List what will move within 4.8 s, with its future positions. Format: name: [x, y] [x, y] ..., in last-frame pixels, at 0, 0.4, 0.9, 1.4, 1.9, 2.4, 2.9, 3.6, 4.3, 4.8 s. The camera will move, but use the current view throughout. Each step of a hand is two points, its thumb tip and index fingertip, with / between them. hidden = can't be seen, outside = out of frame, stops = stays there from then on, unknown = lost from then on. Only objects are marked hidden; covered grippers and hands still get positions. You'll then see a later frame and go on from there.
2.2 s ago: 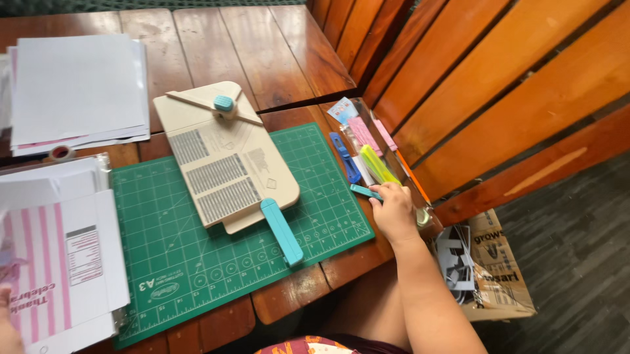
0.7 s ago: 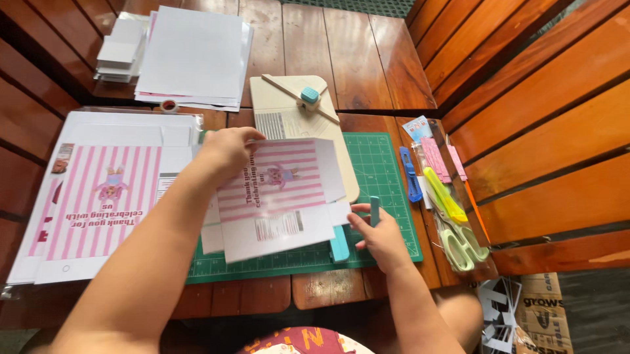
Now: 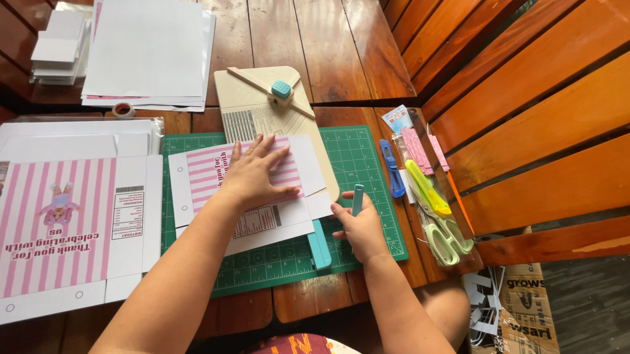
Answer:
teal scoring tool: [357, 201] [320, 226] [336, 244] [354, 212] [331, 195] stops
pink striped paper box template: [248, 195] [251, 194] [261, 213] [256, 206] [247, 198] stops
left hand: [300, 192]/[289, 150] [302, 190]/[289, 149] [309, 202]/[294, 158] [304, 194]/[289, 154] [300, 193]/[285, 148] [305, 196]/[288, 149] stops
right hand: [332, 206]/[343, 200] [310, 242]/[327, 231] [326, 255]/[344, 260] [341, 214]/[344, 202] [322, 197]/[317, 181] stops

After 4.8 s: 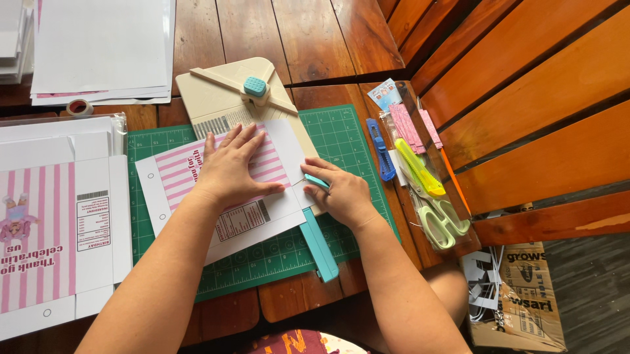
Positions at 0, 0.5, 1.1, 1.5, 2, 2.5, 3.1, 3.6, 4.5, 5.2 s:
teal scoring tool: [317, 181] [317, 181] [317, 182] [317, 181] [317, 182] [317, 182] [317, 182] [317, 182] [317, 182] [345, 151]
right hand: [305, 188]/[300, 167] [305, 187]/[300, 167] [305, 188]/[300, 167] [305, 188]/[299, 168] [305, 188]/[299, 168] [306, 189]/[300, 168] [306, 189]/[300, 168] [306, 189]/[299, 167] [305, 187]/[299, 168] [328, 134]/[309, 138]

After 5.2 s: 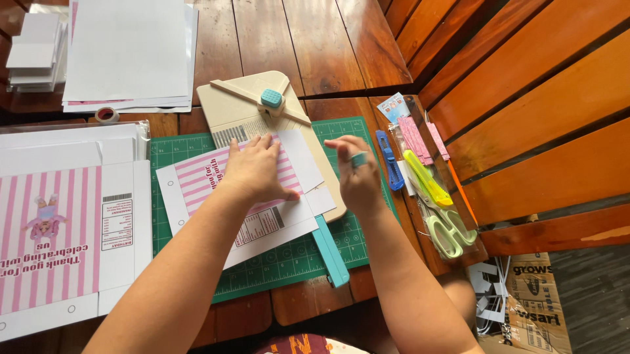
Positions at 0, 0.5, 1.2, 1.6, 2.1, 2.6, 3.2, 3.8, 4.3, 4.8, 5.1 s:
teal scoring tool: [358, 160] [313, 129] [303, 131] [301, 133] [302, 135] [315, 161] [331, 198] [335, 215] [343, 231] [344, 238] [353, 237]
right hand: [343, 144]/[325, 147] [300, 120]/[294, 117] [291, 126]/[284, 127] [290, 128]/[283, 128] [293, 134]/[285, 135] [303, 158]/[294, 158] [320, 192]/[311, 193] [324, 205]/[316, 206] [331, 219]/[321, 219] [331, 225]/[322, 224] [339, 224]/[329, 225]

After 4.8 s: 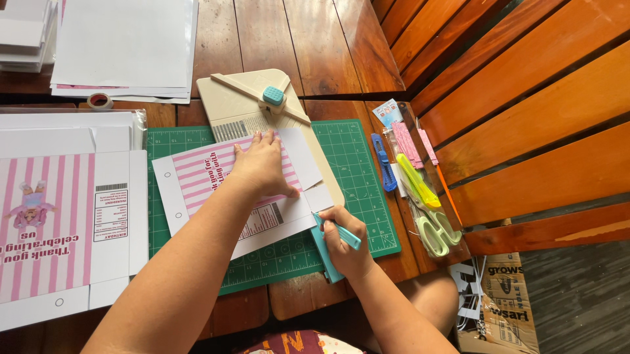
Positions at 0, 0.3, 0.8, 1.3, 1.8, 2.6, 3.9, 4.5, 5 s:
teal scoring tool: [342, 233] [349, 233] [364, 223] [350, 216] [345, 206] stops
pink striped paper box template: [238, 192] [239, 192] [283, 219] [262, 227] [257, 221] stops
left hand: [299, 196]/[277, 140] [299, 196]/[277, 140] [289, 186]/[262, 156] [301, 211]/[285, 170] [301, 205]/[285, 161] [301, 203]/[283, 152] [304, 208]/[283, 152] stops
right hand: [329, 220]/[320, 219] [336, 220]/[326, 221] [347, 224]/[348, 229] [325, 227]/[329, 212] [318, 219]/[321, 207] [319, 216]/[323, 205] [318, 218]/[322, 205] [318, 218]/[322, 205] [320, 226]/[322, 206]

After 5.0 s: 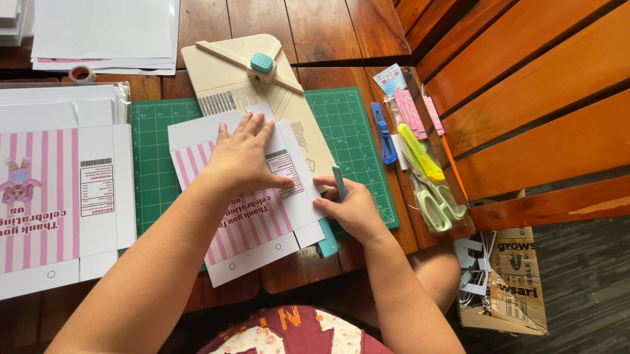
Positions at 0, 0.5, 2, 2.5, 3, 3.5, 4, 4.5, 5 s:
teal scoring tool: [340, 183] [340, 182] [340, 180] [315, 122] [300, 127] [296, 120] [313, 157] [331, 196] [351, 236]
right hand: [312, 201]/[315, 181] [313, 201]/[315, 178] [317, 195]/[320, 177] [305, 109]/[292, 119] [289, 119]/[281, 119] [286, 115]/[280, 120] [301, 150]/[293, 154] [318, 187]/[309, 190] [336, 226]/[327, 229]

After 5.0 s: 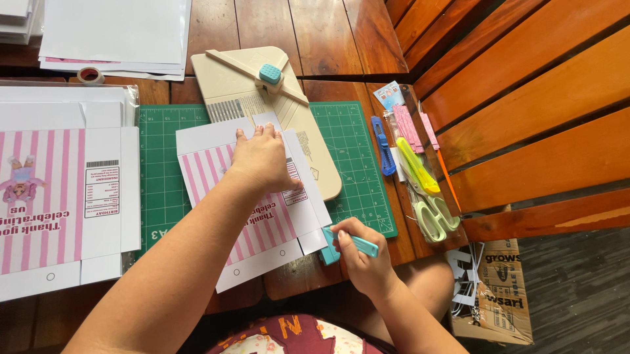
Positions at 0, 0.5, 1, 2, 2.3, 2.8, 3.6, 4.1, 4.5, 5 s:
teal scoring tool: [356, 243] [380, 222] [350, 205] [365, 193] stops
pink striped paper box template: [252, 200] [252, 196] [262, 196] [274, 183] stops
left hand: [305, 189]/[278, 135] [295, 173]/[277, 131] [271, 188]/[250, 141] [297, 174]/[276, 130] [301, 174]/[279, 130] [298, 176]/[277, 128] [303, 179]/[277, 128] stops
right hand: [342, 233]/[333, 236] [368, 219]/[360, 232] [327, 215]/[332, 215] [340, 198]/[345, 188] stops

